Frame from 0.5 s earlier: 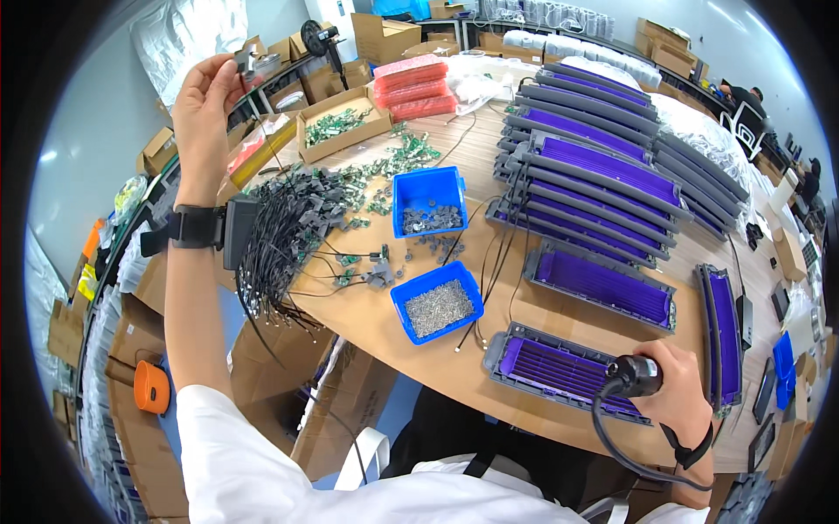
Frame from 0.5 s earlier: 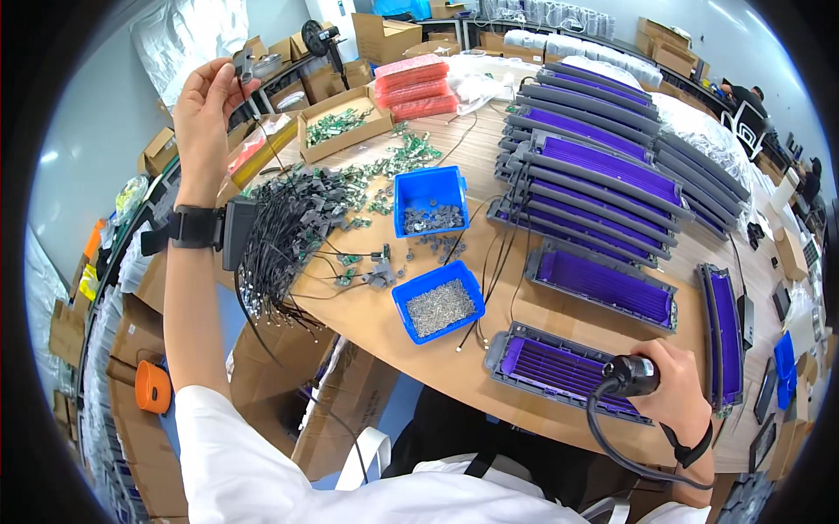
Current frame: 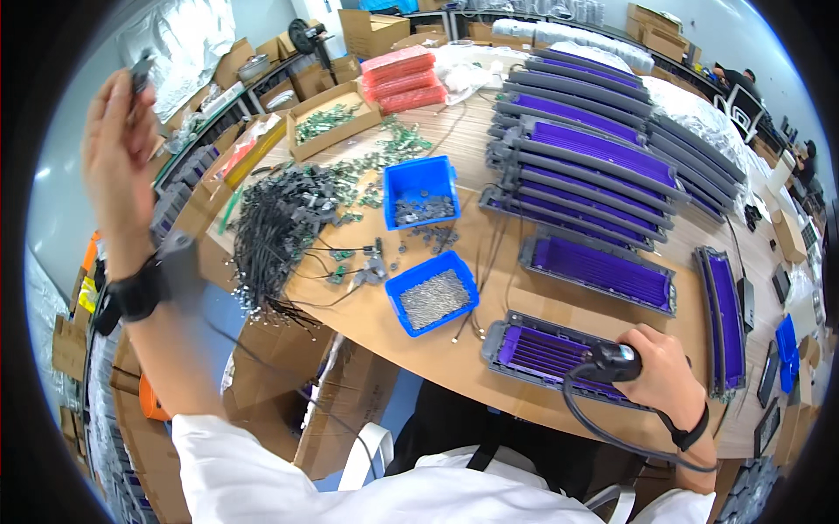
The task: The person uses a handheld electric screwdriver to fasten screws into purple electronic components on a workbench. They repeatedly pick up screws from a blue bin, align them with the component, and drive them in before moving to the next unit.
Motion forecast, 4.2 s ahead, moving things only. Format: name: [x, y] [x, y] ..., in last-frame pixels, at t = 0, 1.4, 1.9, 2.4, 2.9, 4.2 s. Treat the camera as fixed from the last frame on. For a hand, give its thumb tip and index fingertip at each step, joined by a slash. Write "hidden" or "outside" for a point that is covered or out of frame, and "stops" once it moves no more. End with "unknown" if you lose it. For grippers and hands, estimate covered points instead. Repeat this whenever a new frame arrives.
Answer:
black electric screwdriver: [613, 363] [543, 314] [518, 323] [523, 326] [529, 322] [503, 326]
small gray module with black wire: [140, 72] [518, 343] hidden hidden hidden hidden
purple slatted component with gray frame: [566, 359] [566, 359] [564, 365] [557, 366] [554, 370] [541, 373]
left hand: [125, 97]/[138, 77] [509, 347]/[515, 343] [499, 364]/[504, 353] [495, 377]/[508, 334] [506, 366]/[509, 341] [494, 364]/[497, 336]
right hand: [620, 376]/[625, 349] [551, 330]/[548, 298] [542, 336]/[536, 308] [536, 341]/[538, 313] [538, 343]/[541, 311] [523, 347]/[525, 323]

